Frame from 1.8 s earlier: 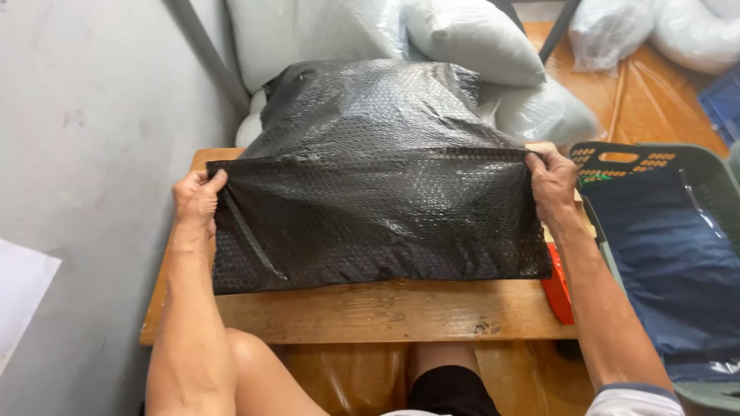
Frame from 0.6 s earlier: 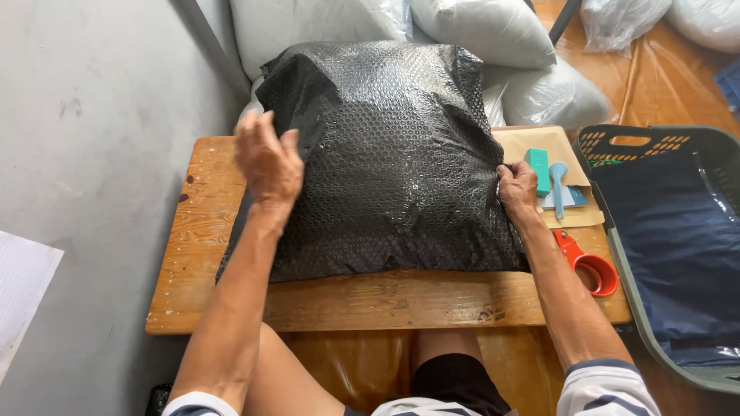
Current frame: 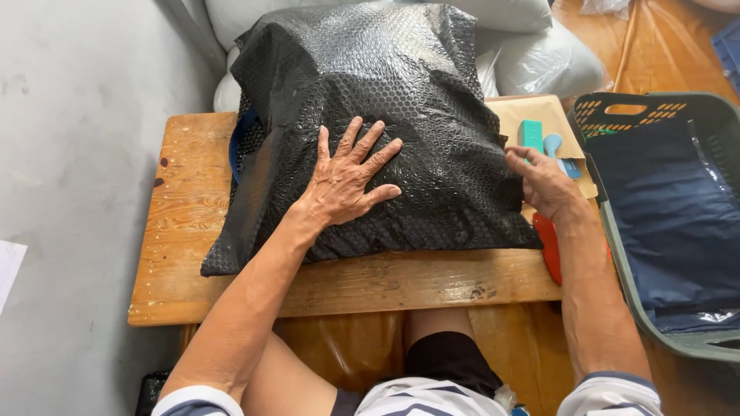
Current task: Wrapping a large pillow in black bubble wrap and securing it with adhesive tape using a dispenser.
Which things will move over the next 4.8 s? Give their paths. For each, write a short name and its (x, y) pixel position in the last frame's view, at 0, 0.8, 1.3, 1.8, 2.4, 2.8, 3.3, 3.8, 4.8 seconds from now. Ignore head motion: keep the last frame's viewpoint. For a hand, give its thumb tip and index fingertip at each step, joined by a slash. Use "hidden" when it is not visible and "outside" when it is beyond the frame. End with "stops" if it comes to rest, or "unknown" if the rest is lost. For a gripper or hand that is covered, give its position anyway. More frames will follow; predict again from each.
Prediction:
pillow in black bubble wrap: (368, 139) (368, 144) (364, 142) (365, 144) (359, 165) (350, 198) (353, 194) (368, 192) (360, 187)
right hand: (512, 157)/(511, 148) (508, 120)/(525, 115) (377, 169)/(385, 129) (380, 167)/(385, 134) (382, 184)/(392, 146) (365, 225)/(380, 183) (411, 187)/(427, 151) (421, 180)/(438, 152) (389, 200)/(392, 153)

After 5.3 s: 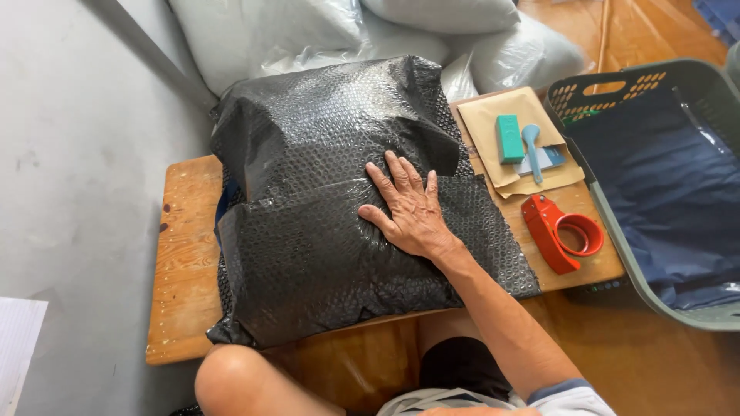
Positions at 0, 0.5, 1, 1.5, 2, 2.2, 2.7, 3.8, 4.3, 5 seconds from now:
red tape dispenser: (560, 232) (560, 232) (560, 232) (556, 226) (594, 258) (551, 291) (509, 325) (460, 335) (460, 342) (463, 345)
right hand: (361, 211)/(368, 168) (357, 213)/(366, 168) (405, 198)/(396, 163) (528, 247)/(560, 237) (604, 261)/(587, 254) (570, 301)/(546, 276) (533, 344)/(504, 333) (463, 357)/(455, 332) (464, 358)/(451, 337) (466, 360)/(450, 338)

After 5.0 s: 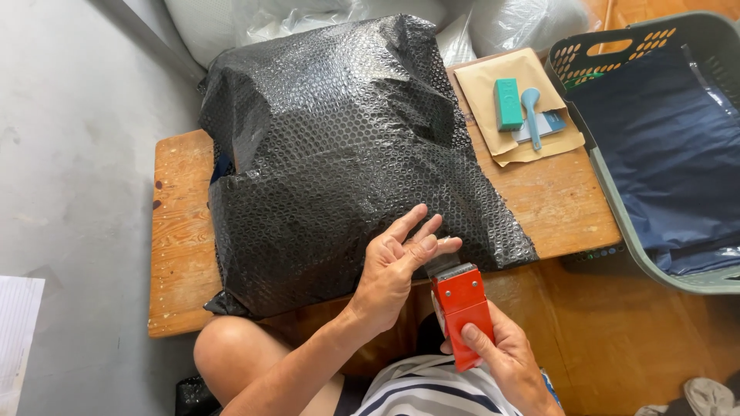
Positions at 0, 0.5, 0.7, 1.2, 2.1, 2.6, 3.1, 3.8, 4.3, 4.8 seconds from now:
red tape dispenser: (462, 312) (463, 314) (462, 315) (463, 317) (468, 324) (530, 299) (573, 200) (576, 211) stops
left hand: (437, 238)/(430, 208) (453, 273)/(434, 203) (453, 273)/(440, 206) (452, 263)/(433, 203) (456, 285)/(471, 248) (498, 327)/(494, 260) (328, 220)/(396, 172) (386, 274)/(425, 198) (392, 273)/(426, 196) (424, 320)/(436, 204)
right hand: (466, 326)/(450, 305) (464, 324)/(449, 308) (462, 323)/(447, 304) (464, 327)/(454, 324) (468, 328)/(450, 314) (527, 305)/(518, 301) (542, 211)/(574, 216) (468, 241)/(463, 227) (470, 239)/(466, 225) (471, 247)/(475, 239)

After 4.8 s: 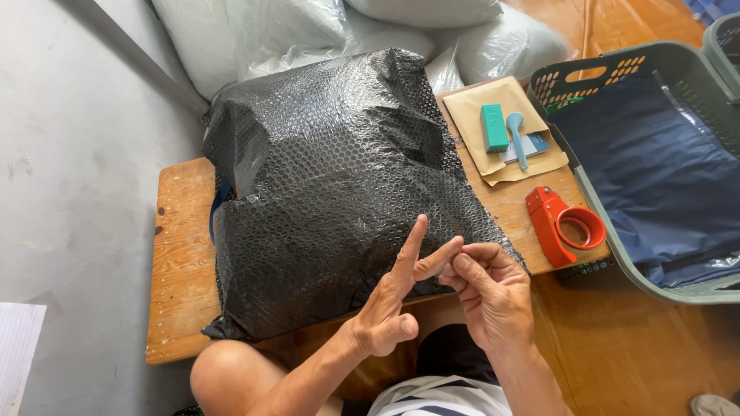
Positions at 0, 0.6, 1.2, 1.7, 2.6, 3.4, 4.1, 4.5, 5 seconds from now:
piece of clear tape: (451, 266) (457, 268) (465, 205) (421, 166) (411, 162) (412, 161) (404, 162) (406, 164) (411, 158)
left hand: (412, 325)/(423, 218) (470, 349)/(450, 235) (420, 197)/(408, 178) (414, 192)/(410, 170) (402, 176)/(396, 165) (402, 171)/(396, 156) (394, 167)/(396, 151) (410, 174)/(399, 151) (408, 173)/(397, 153)
right hand: (461, 260)/(464, 252) (470, 276)/(481, 276) (476, 206)/(505, 173) (435, 147)/(444, 144) (425, 155)/(433, 130) (422, 157)/(434, 131) (413, 161)/(426, 137) (411, 162)/(427, 139) (417, 155)/(421, 126)

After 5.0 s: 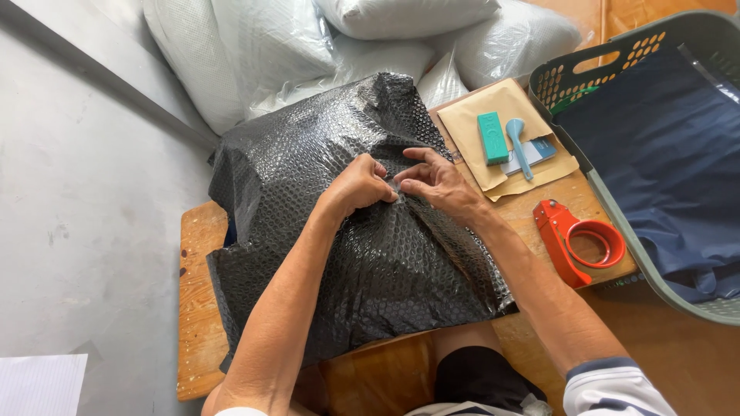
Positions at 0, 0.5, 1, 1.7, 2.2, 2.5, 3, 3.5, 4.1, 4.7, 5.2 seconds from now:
piece of clear tape: (395, 187) (396, 192) (396, 194) (382, 190) (386, 187) (386, 192) (385, 192) (383, 192) (381, 192) (382, 193) hidden
left hand: (396, 202)/(386, 179) (398, 201)/(385, 175) (395, 200)/(389, 173) (354, 201)/(358, 193) (356, 203)/(381, 191) stops
right hand: (399, 184)/(403, 153) (397, 197)/(398, 172) (397, 198)/(398, 176) (394, 193)/(395, 176) (393, 194)/(394, 173) (392, 200)/(391, 184) (393, 197)/(396, 184) (391, 196)/(400, 185) (382, 182)/(409, 175) (394, 184)/(416, 180) (369, 217)/(375, 194)

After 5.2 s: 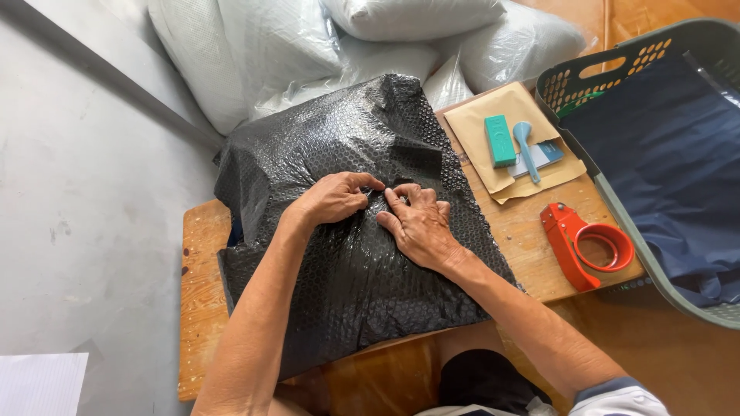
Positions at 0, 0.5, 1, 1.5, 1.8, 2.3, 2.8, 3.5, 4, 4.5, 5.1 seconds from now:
pillow in black bubble wrap: (354, 220) (353, 220) (345, 226) (320, 238) (321, 239) (320, 246) (314, 250) (320, 243) (322, 238) (330, 235) (307, 251)
left hand: (363, 204)/(385, 190) (362, 204)/(385, 188) (295, 209)/(296, 192) (262, 247)/(259, 244) (270, 249)/(267, 249) (297, 252)/(292, 261) (280, 264)/(269, 271) (264, 255)/(268, 258) (285, 252)/(282, 259) (275, 262)/(272, 268) (263, 262)/(270, 263)
right hand: (377, 217)/(383, 194) (370, 227)/(395, 192) (371, 223)/(406, 190) (372, 224)/(410, 187) (346, 254)/(366, 206) (391, 229)/(396, 184) (291, 320)/(283, 282) (289, 324)/(281, 283) (288, 324)/(281, 282) (274, 321)/(277, 270) (276, 289)/(275, 257)

